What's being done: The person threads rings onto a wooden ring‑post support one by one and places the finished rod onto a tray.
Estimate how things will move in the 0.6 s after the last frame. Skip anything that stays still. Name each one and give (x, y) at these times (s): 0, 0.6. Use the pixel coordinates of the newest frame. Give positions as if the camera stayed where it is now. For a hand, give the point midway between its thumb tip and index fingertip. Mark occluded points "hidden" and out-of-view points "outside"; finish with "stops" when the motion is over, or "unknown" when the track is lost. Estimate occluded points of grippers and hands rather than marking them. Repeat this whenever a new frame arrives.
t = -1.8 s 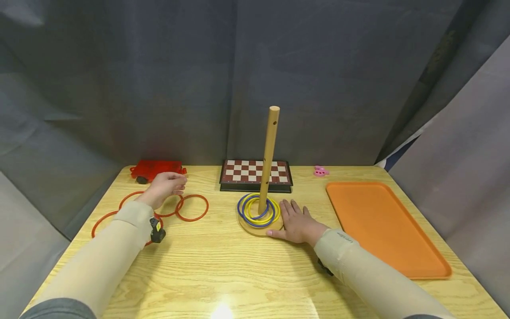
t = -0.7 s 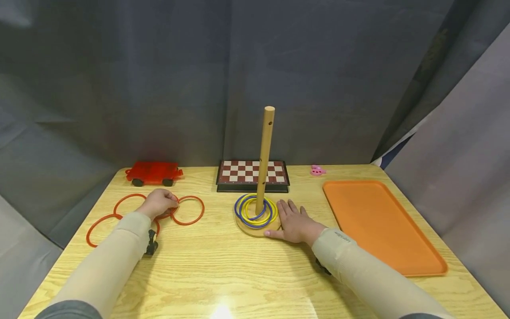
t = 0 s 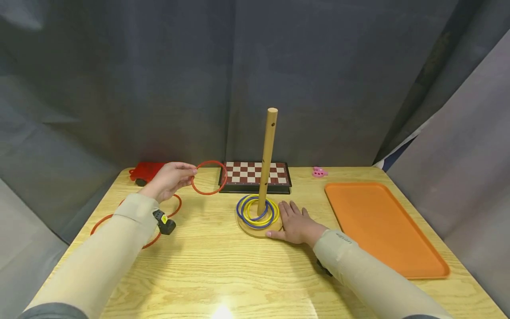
red plastic ring: (210, 177) (235, 118)
left hand: (207, 171) (228, 115)

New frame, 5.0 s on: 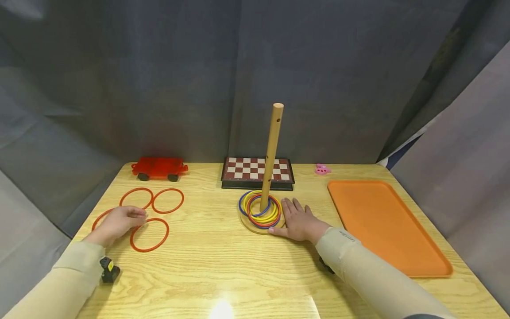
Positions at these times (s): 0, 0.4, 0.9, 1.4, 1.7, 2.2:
red plastic ring: (150, 235) (154, 234) (173, 222) (206, 183) (221, 160) (256, 109)
left hand: (157, 216) (158, 220) (174, 216) (201, 183) (214, 161) (245, 117)

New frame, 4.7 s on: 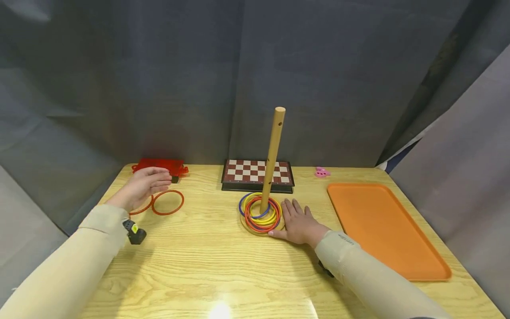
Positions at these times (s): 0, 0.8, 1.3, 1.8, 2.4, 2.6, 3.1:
red plastic ring: (110, 225) (110, 225) (110, 225) (112, 223) (147, 188) (167, 170) hidden
left hand: (180, 173) (119, 194) (111, 209) (112, 215) (143, 187) (162, 169) unknown

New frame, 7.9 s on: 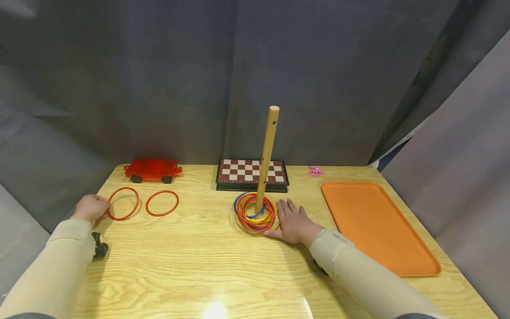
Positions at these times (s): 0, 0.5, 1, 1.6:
red plastic ring: hidden (134, 178) (157, 159) (207, 126)

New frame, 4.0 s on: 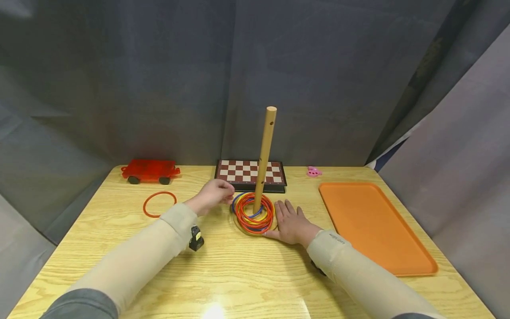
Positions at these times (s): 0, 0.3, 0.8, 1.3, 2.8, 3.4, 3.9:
red plastic ring: (160, 205) (160, 205) (160, 205) (160, 205) (158, 204) (174, 179) hidden
left hand: (241, 190) (218, 182) (177, 173) (156, 185) (157, 197) (172, 175) unknown

